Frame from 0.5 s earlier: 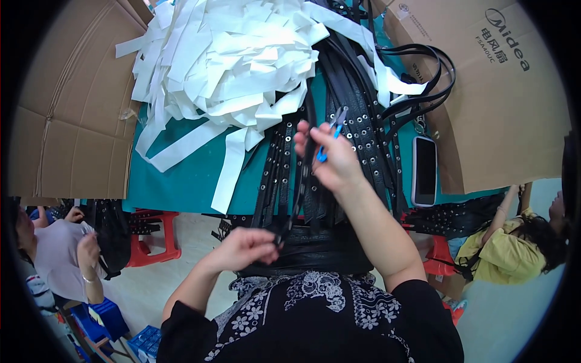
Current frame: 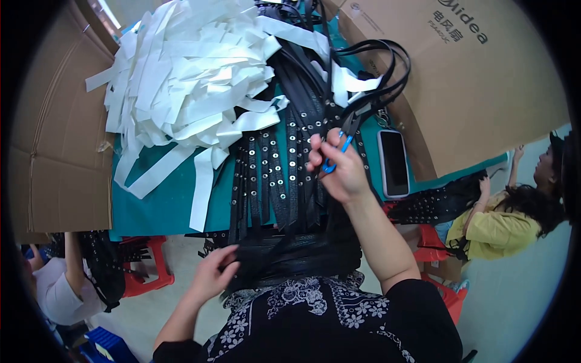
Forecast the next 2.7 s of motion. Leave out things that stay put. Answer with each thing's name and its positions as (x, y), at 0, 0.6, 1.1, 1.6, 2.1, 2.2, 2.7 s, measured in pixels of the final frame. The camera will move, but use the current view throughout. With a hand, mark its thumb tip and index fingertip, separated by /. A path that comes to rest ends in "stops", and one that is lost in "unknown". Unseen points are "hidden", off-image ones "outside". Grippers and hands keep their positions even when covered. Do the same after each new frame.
black leather strap with eyelets: (309, 207) (328, 244) (350, 281) (330, 265) hidden hidden hidden
blue-handled thread snips: (343, 145) (385, 190) (411, 234) (351, 251) (343, 227) (343, 229) (351, 229)
left hand: (237, 273)/(235, 255) (262, 279)/(263, 265) (283, 279)/(291, 266) (320, 274)/(322, 259) (288, 247)/(290, 231) (289, 248)/(290, 232) (351, 222)/(343, 214)
right hand: (326, 145)/(336, 143) (378, 195)/(376, 192) (407, 231)/(413, 236) (343, 251)/(349, 248) (339, 228)/(342, 215) (339, 229)/(341, 216) (342, 226)/(343, 218)

